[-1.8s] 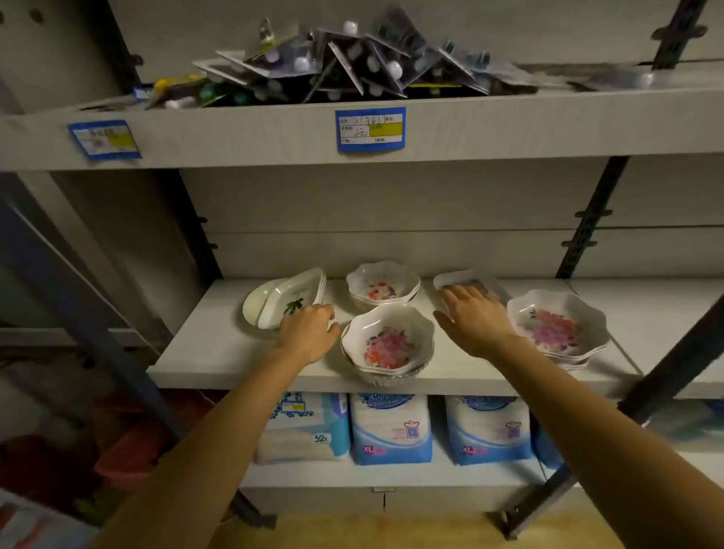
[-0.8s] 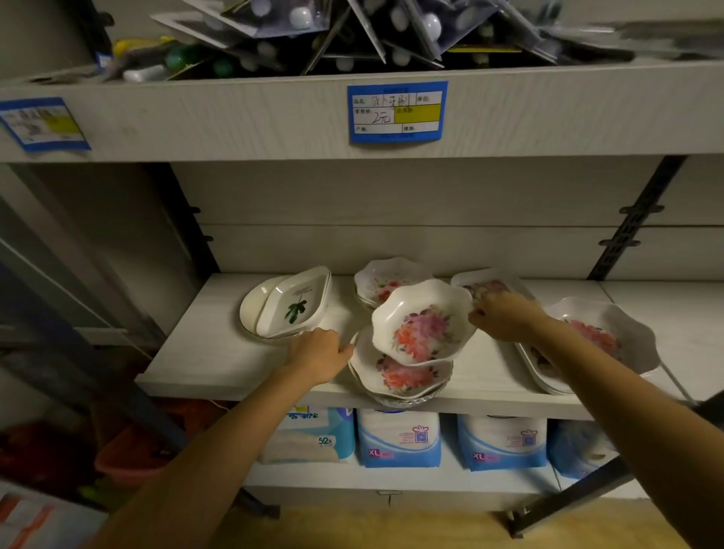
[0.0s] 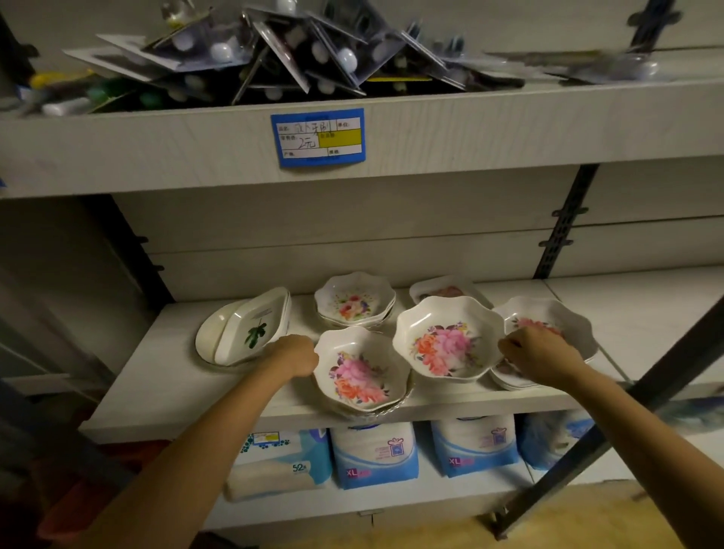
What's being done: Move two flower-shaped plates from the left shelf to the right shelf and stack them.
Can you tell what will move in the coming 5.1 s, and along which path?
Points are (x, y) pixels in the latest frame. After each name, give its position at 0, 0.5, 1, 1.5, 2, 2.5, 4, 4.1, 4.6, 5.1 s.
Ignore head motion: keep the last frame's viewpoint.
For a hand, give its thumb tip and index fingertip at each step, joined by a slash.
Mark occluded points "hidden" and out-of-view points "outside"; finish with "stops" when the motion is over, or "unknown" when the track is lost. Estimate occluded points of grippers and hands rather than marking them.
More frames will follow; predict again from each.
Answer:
flower-shaped plate with pink floral print: (449, 337) (515, 337) (709, 427) outside outside outside outside (708, 282) (684, 285) (684, 285)
flower-shaped plate with pink floral print: (361, 368) (382, 335) (510, 364) (698, 422) outside outside (702, 307) stops
left hand: (313, 351)/(304, 356) (333, 318)/(323, 335) (461, 334)/(444, 346) (622, 379)/(622, 400) outside outside (689, 298)/(691, 323) (684, 299)/(691, 322) (698, 309)/(697, 326) outside
right hand: (503, 342)/(515, 364) (570, 353)/(571, 377) outside outside outside outside outside outside outside outside

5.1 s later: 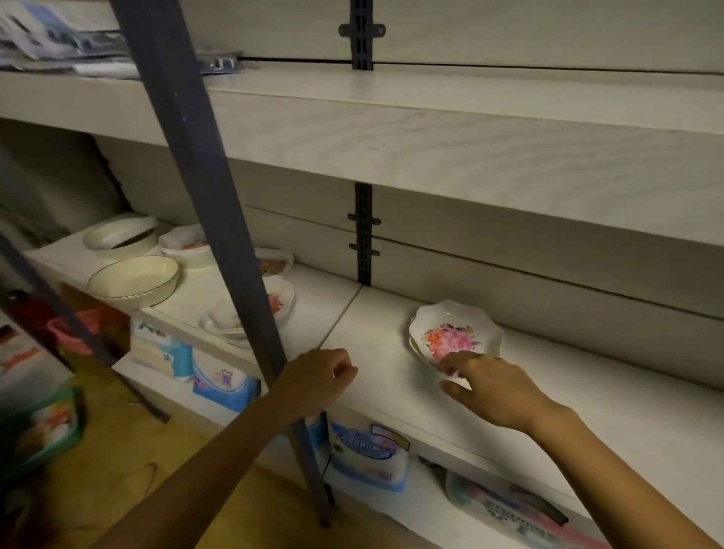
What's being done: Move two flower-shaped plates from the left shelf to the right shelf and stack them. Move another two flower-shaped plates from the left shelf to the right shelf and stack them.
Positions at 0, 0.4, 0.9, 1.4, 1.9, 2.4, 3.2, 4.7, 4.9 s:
flower-shaped plate with pink floral print: (267, 301) (267, 301) (267, 301) (267, 301) (264, 311) (249, 299) (193, 342) outside outside
flower-shaped plate with pink floral print: hidden hidden hidden hidden hidden (200, 310) (239, 301) (180, 446) (215, 460)
left hand: (357, 363)/(348, 378) (282, 386)/(275, 400) (117, 377)/(93, 397) (124, 313)/(114, 323) (167, 285)/(163, 295) (173, 282)/(165, 291) (227, 291)/(227, 292) (176, 393)/(147, 410) (200, 405)/(176, 426)
right hand: (436, 374)/(431, 355) (344, 385)/(341, 366) (186, 389)/(201, 380) (204, 312)/(218, 313) (277, 303)/(292, 305) (259, 293)/(264, 308) (201, 364)/(173, 383) outside outside

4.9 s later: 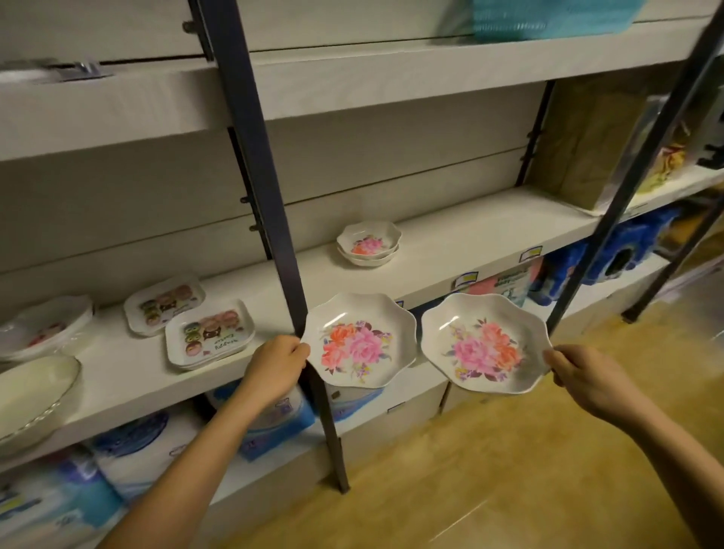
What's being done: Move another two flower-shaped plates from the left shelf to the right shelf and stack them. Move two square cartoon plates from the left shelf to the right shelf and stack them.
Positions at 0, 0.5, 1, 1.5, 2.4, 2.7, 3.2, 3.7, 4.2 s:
flower-shaped plate with pink floral print: (486, 343) (501, 284) (468, 231) (453, 214) (366, 235) stops
flower-shaped plate with pink floral print: (360, 341) (393, 277) (376, 229) (371, 229) (379, 250) (379, 250) hidden hidden hidden
left hand: (306, 343)/(305, 365) (347, 283)/(350, 299) (340, 239)/(341, 253) (342, 240)/(338, 253) (327, 255)/(327, 269) (330, 252)/(329, 266) (354, 245)/(351, 256) (351, 276)/(348, 290) (246, 371)/(244, 390)
right hand: (542, 348)/(548, 380) (546, 286)/(551, 311) (505, 226)/(509, 243) (485, 205)/(492, 216) (397, 217)/(404, 232) (398, 216)/(406, 227) (401, 217)/(398, 222) (380, 249)/(369, 252) (312, 320)/(307, 322)

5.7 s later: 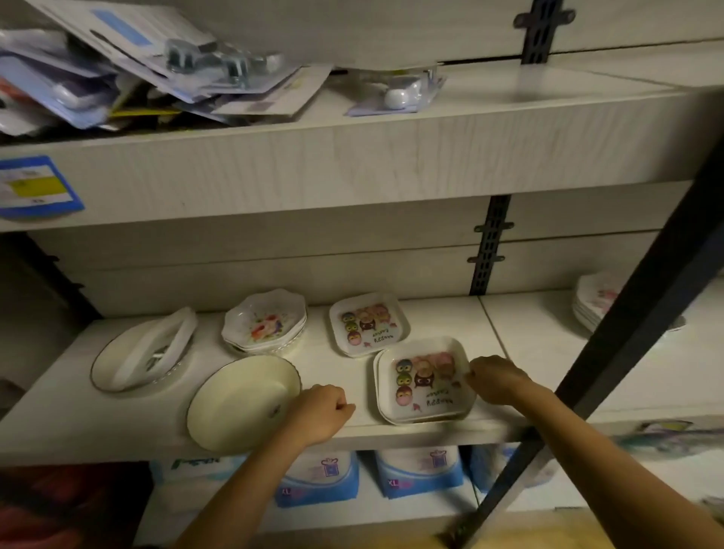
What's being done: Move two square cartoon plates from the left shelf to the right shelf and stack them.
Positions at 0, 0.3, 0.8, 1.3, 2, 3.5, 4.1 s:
square plate with cartoon owls: (424, 379) (445, 374) (487, 416) (529, 482) outside outside outside
square plate with cartoon soup bowl: hidden (384, 386) (403, 380) (382, 394) (601, 508) (695, 336) (716, 327)
left hand: (354, 401)/(342, 416) (363, 383)/(355, 406) (379, 389)/(378, 395) (336, 389)/(338, 402) (540, 493)/(555, 532) (695, 337)/(694, 353) (719, 329)/outside
right hand: (467, 371)/(470, 384) (488, 379)/(492, 390) (546, 430)/(545, 464) (608, 515)/(606, 547) outside outside outside

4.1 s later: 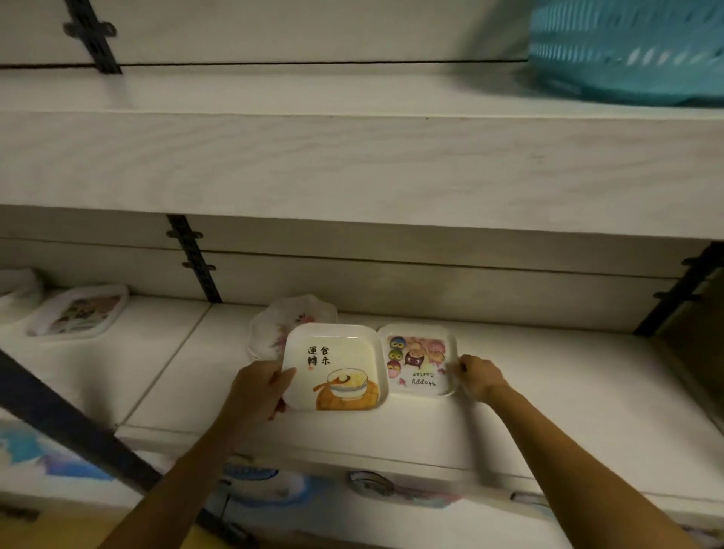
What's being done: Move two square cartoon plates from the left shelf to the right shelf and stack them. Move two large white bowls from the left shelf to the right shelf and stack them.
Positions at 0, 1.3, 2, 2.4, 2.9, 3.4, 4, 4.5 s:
square plate with cartoon soup bowl: (334, 367) (408, 359) stops
left hand: (292, 368)/(289, 385) (346, 362)/(337, 367) (97, 485)/(97, 489) outside outside outside outside outside
right hand: (452, 362)/(459, 374) (449, 364)/(450, 376) (200, 438)/(209, 445) outside outside outside outside outside

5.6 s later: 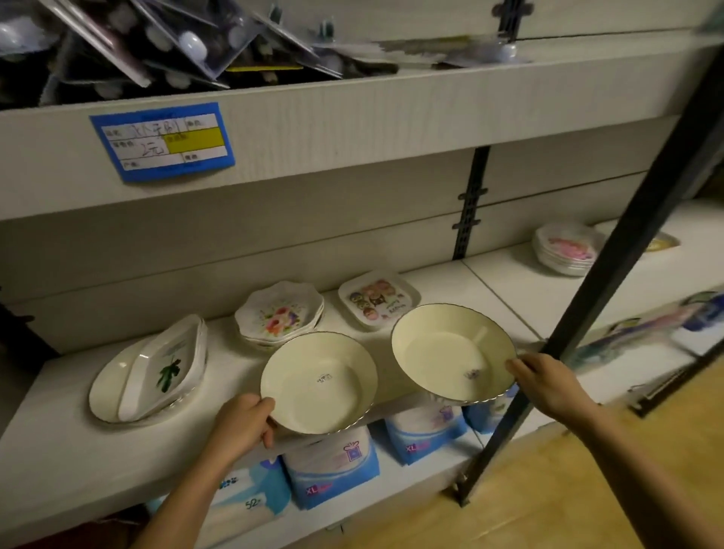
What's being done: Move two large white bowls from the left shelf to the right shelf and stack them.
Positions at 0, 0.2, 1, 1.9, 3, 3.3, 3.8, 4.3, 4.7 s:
large cream-white bowl with dark rim: (454, 352) (490, 361) outside outside (723, 216) outside outside hidden hidden
large cream-white bowl with dark rim: (319, 383) (351, 377) (646, 409) (714, 261) outside outside (723, 203) outside outside
left hand: (269, 401)/(275, 425) (300, 390)/(305, 418) (582, 404)/(603, 441) (673, 265)/(692, 285) (700, 232)/outside (703, 228)/outside (698, 214)/(722, 224) (709, 217)/(693, 231) (714, 251)/(714, 265)
right hand: (502, 356)/(504, 382) (543, 365)/(545, 394) outside outside outside outside outside outside outside

